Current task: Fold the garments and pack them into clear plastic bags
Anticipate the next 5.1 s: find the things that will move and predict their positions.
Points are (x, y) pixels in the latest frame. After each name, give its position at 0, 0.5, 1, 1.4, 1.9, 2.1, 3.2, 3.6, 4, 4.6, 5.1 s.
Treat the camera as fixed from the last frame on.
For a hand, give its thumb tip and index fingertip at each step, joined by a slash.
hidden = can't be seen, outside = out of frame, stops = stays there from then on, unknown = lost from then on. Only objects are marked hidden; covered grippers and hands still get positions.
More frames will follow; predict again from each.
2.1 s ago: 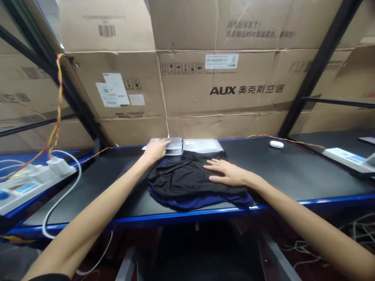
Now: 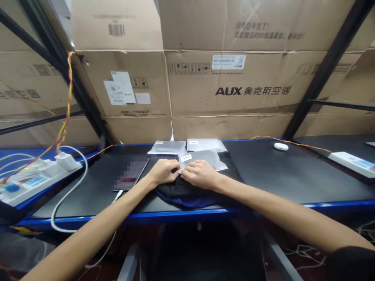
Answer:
translucent plastic bag with white label: (202, 161) (199, 159) (199, 158) (198, 158) (200, 159) (201, 157) (203, 143) stops
black garment: (202, 161) (198, 159) (199, 160) (199, 162) (200, 164) (201, 165) (201, 181) (206, 176) (212, 169) (212, 168) (227, 168)
left hand: (178, 170)/(180, 171) (175, 166)/(179, 168) (171, 160)/(178, 160) (197, 171)/(205, 163) (194, 167)/(203, 163) (188, 168)/(204, 163) (180, 189)/(205, 180) (183, 180)/(205, 170) (205, 175)/(214, 163) (196, 172)/(210, 169) (224, 174)/(223, 166)
right hand: (184, 174)/(187, 175) (201, 169)/(202, 172) (225, 166)/(224, 170) (220, 169)/(221, 172) (221, 170)/(223, 173) (223, 166)/(226, 171) (220, 147)/(213, 145) (223, 148)/(216, 144) (229, 165)/(222, 161) (233, 174)/(224, 166) (241, 160)/(231, 157)

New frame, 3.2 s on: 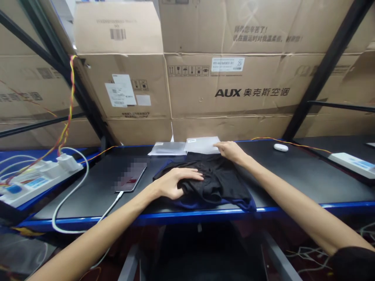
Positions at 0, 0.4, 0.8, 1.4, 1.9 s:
black garment: (200, 182) (206, 177) (212, 170) (212, 169) (226, 169)
left hand: (180, 190)/(205, 181) (183, 181)/(205, 171) (205, 176)/(214, 165) (196, 174)/(210, 170) (223, 176)/(223, 167)
right hand: (220, 148)/(213, 146) (222, 150)/(216, 145) (229, 166)/(222, 162) (233, 176)/(224, 167) (240, 161)/(231, 158)

